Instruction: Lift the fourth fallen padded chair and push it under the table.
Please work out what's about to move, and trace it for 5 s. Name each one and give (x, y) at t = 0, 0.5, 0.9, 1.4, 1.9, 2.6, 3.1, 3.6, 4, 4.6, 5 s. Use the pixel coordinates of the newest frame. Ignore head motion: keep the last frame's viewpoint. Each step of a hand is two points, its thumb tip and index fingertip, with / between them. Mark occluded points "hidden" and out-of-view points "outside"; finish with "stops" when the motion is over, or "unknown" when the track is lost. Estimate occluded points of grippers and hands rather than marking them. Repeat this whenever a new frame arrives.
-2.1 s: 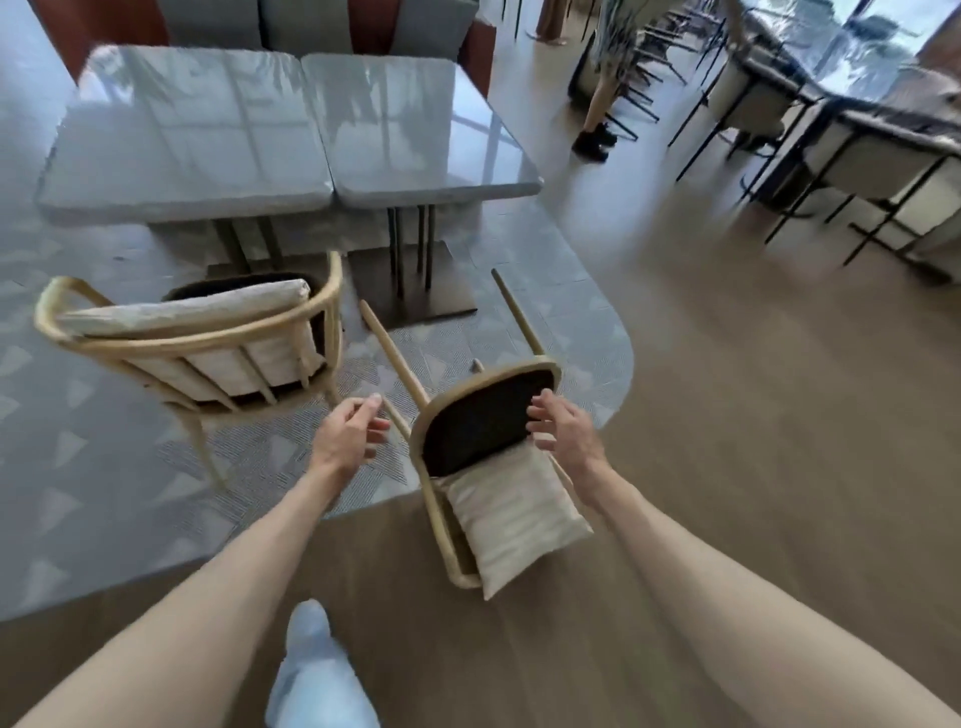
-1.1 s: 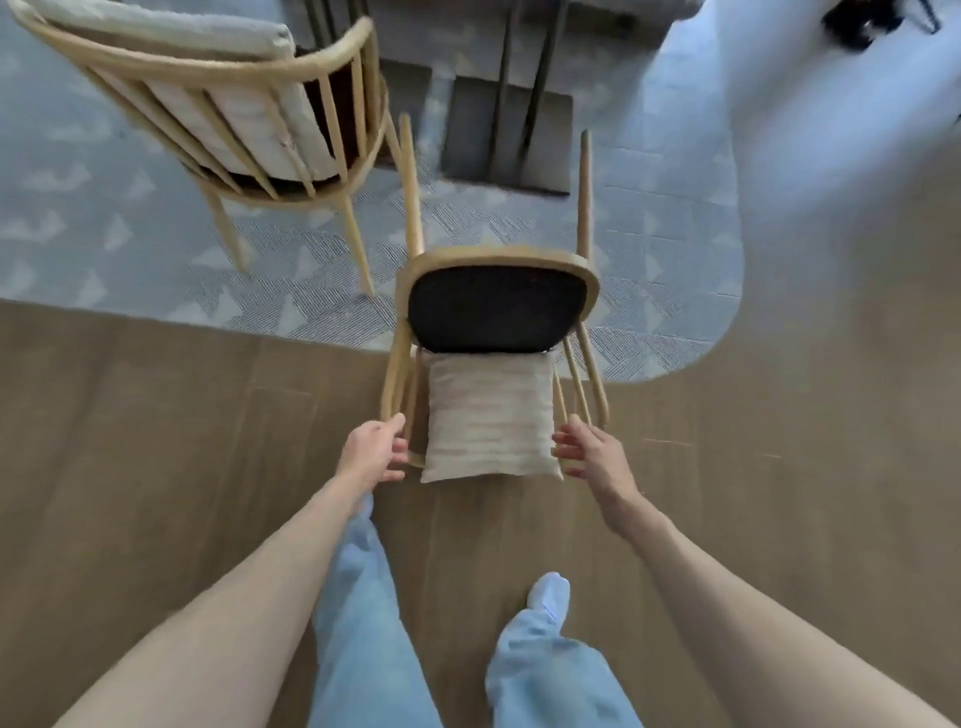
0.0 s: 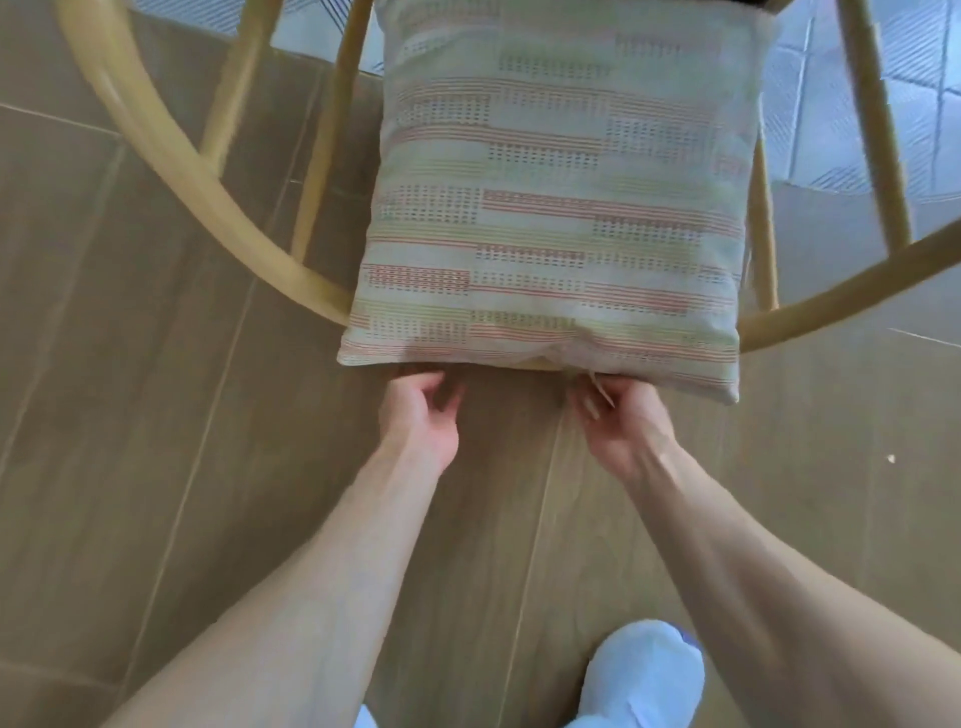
wooden padded chair with striped cushion: (548, 135) (562, 114) outside hidden hidden hidden hidden hidden hidden hidden hidden
left hand: (451, 385)/(437, 356) (441, 412)/(424, 367) unknown
right hand: (589, 392)/(592, 367) (602, 416)/(624, 383) outside unknown

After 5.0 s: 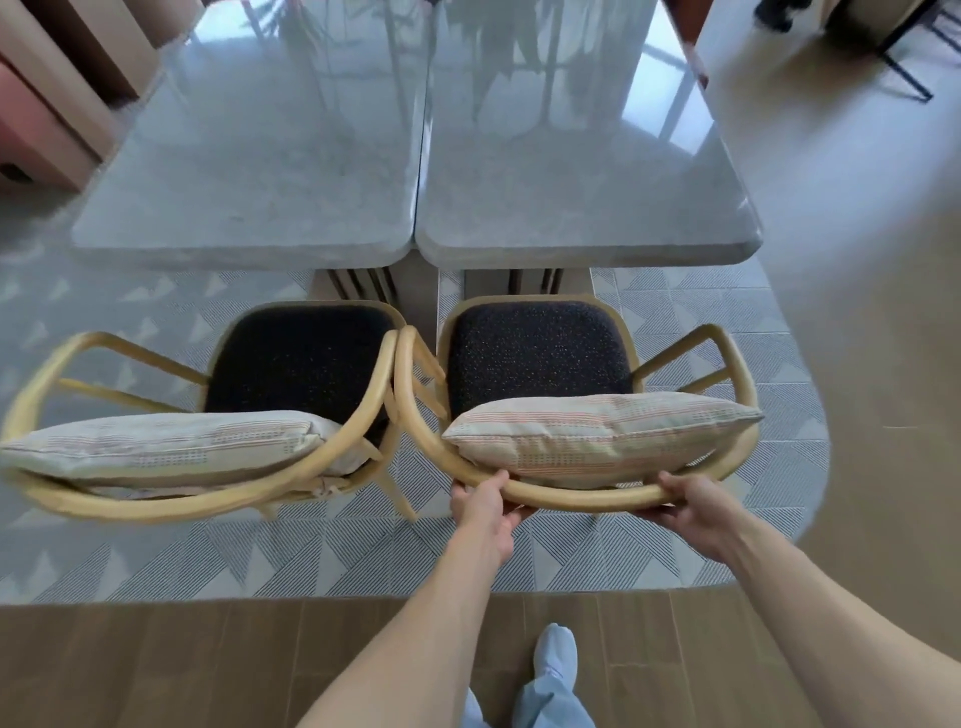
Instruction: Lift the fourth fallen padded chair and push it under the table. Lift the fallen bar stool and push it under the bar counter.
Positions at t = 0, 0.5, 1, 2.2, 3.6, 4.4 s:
wooden padded chair with striped cushion: (559, 402) (578, 399) (580, 405) hidden hidden hidden
left hand: (511, 478)/(486, 470) (520, 485)/(510, 487) (521, 496)/(516, 494) unknown

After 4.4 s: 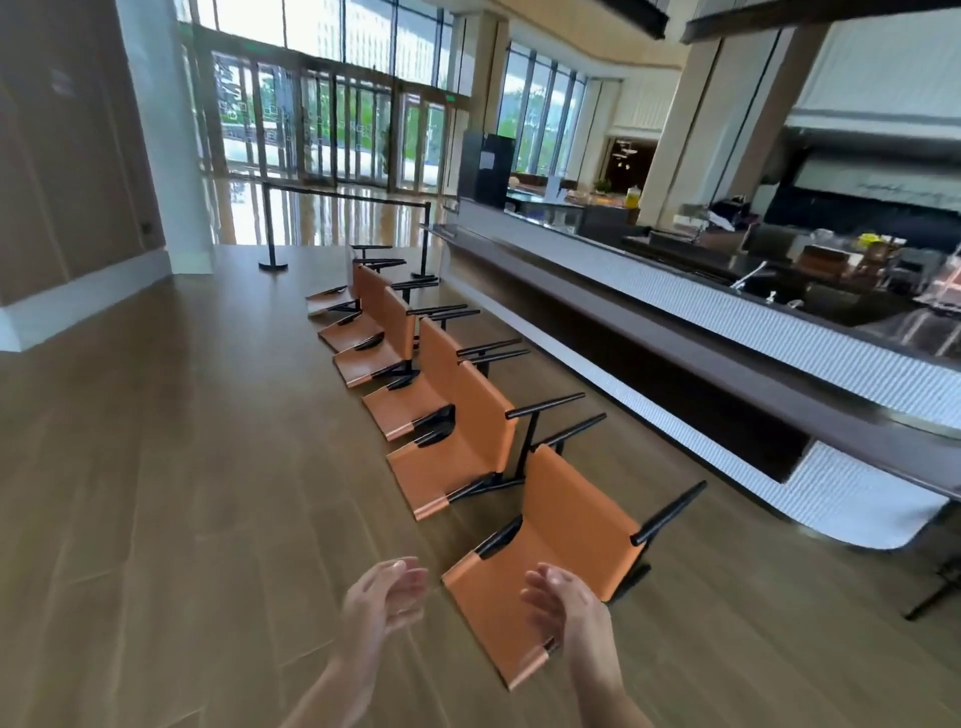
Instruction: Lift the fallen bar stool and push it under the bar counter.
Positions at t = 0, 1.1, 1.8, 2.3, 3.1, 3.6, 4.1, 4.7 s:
orange leather bar stool with black legs: (556, 555) (556, 555) (556, 555) (550, 558) (573, 478) (593, 452) (636, 430) (655, 422)
left hand: (400, 569)/(420, 570) (465, 458)/(466, 466) (458, 591)/(455, 600) (469, 596)/(465, 603) (512, 470)/(512, 473) (545, 441)/(545, 440) (601, 406)/(601, 405) (628, 399)/(626, 401)
right hand: (551, 573)/(532, 572) (522, 505)/(515, 506) (495, 640)/(483, 649) (499, 637)/(491, 641) (547, 516)/(550, 517) (582, 477)/(589, 487) (641, 439)/(645, 446) (669, 428)/(673, 434)

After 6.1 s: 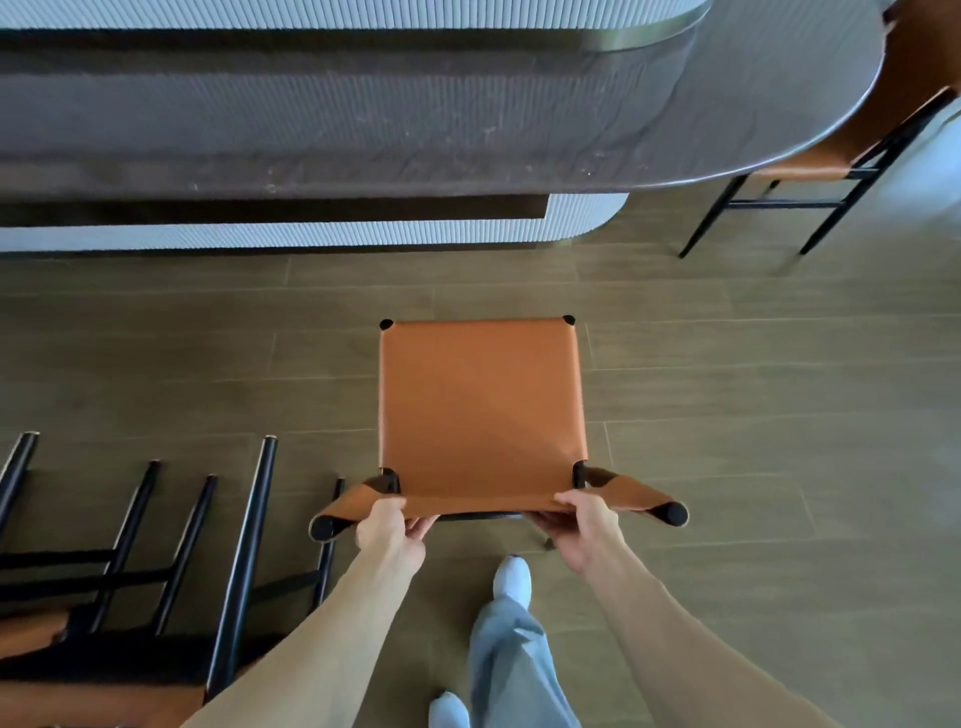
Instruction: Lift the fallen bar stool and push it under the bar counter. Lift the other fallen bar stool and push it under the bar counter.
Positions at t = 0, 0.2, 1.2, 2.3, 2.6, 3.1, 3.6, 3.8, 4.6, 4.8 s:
orange leather bar stool with black legs: (483, 435) (481, 409) (485, 309) (464, 275) stops
left hand: (417, 509)/(403, 498) (412, 449)/(399, 441) (426, 266)/(415, 257) (318, 263)/(335, 270) (67, 710)/(91, 698) unknown
right hand: (552, 505)/(556, 488) (543, 454)/(549, 443) (531, 269)/(533, 265) (428, 200)/(412, 228) (315, 453)/(311, 489) outside outside outside outside outside

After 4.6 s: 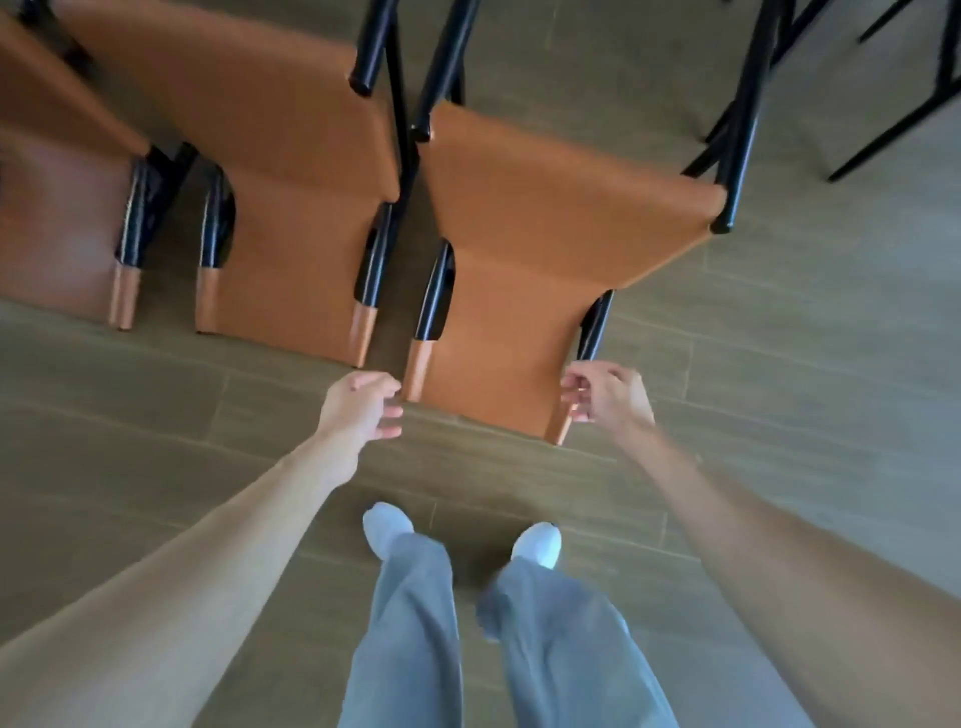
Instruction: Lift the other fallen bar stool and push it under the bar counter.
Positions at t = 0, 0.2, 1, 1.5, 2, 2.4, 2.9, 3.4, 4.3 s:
orange leather bar stool with black legs: (529, 270) (529, 270) (529, 270) (509, 327) (554, 208) (595, 63) outside outside outside
left hand: (390, 382)/(394, 378) (407, 392)/(410, 390) (453, 409)/(456, 415) (452, 423)/(453, 428) (472, 304)/(472, 314) (523, 120)/(519, 121) outside outside outside
right hand: (571, 371)/(564, 380) (528, 392)/(525, 400) (519, 419)/(502, 429) (511, 433)/(506, 446) (590, 344)/(573, 347) (660, 167)/(650, 159) outside outside outside

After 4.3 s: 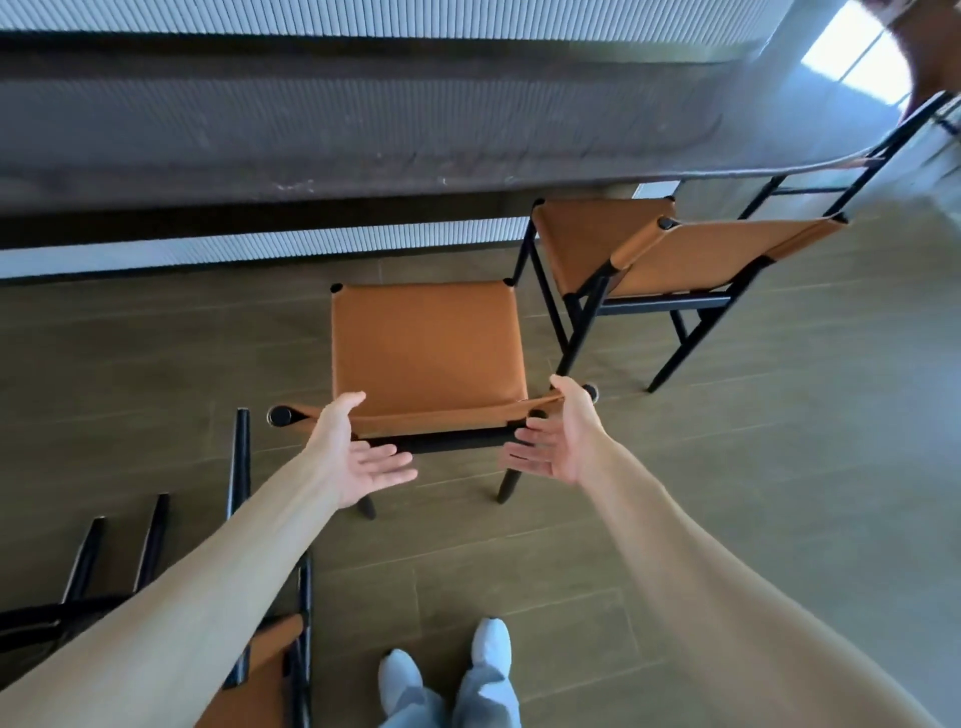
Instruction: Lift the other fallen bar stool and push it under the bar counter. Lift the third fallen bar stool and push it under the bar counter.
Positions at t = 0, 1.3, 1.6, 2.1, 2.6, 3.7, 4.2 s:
orange leather bar stool with black legs: (431, 375) (424, 359) (427, 326) (430, 286) (430, 286) (431, 281) (406, 283)
left hand: (379, 397)/(375, 446) (370, 399)/(357, 392) (377, 343)/(364, 343) (388, 269)/(379, 270) (387, 252)/(383, 258) (386, 234)/(385, 244) (335, 311)/(343, 315)
right hand: (540, 383)/(519, 429) (496, 390)/(504, 389) (499, 339)/(508, 339) (495, 258)/(504, 260) (493, 244)/(493, 253) (474, 225)/(468, 250) (427, 330)/(421, 350)

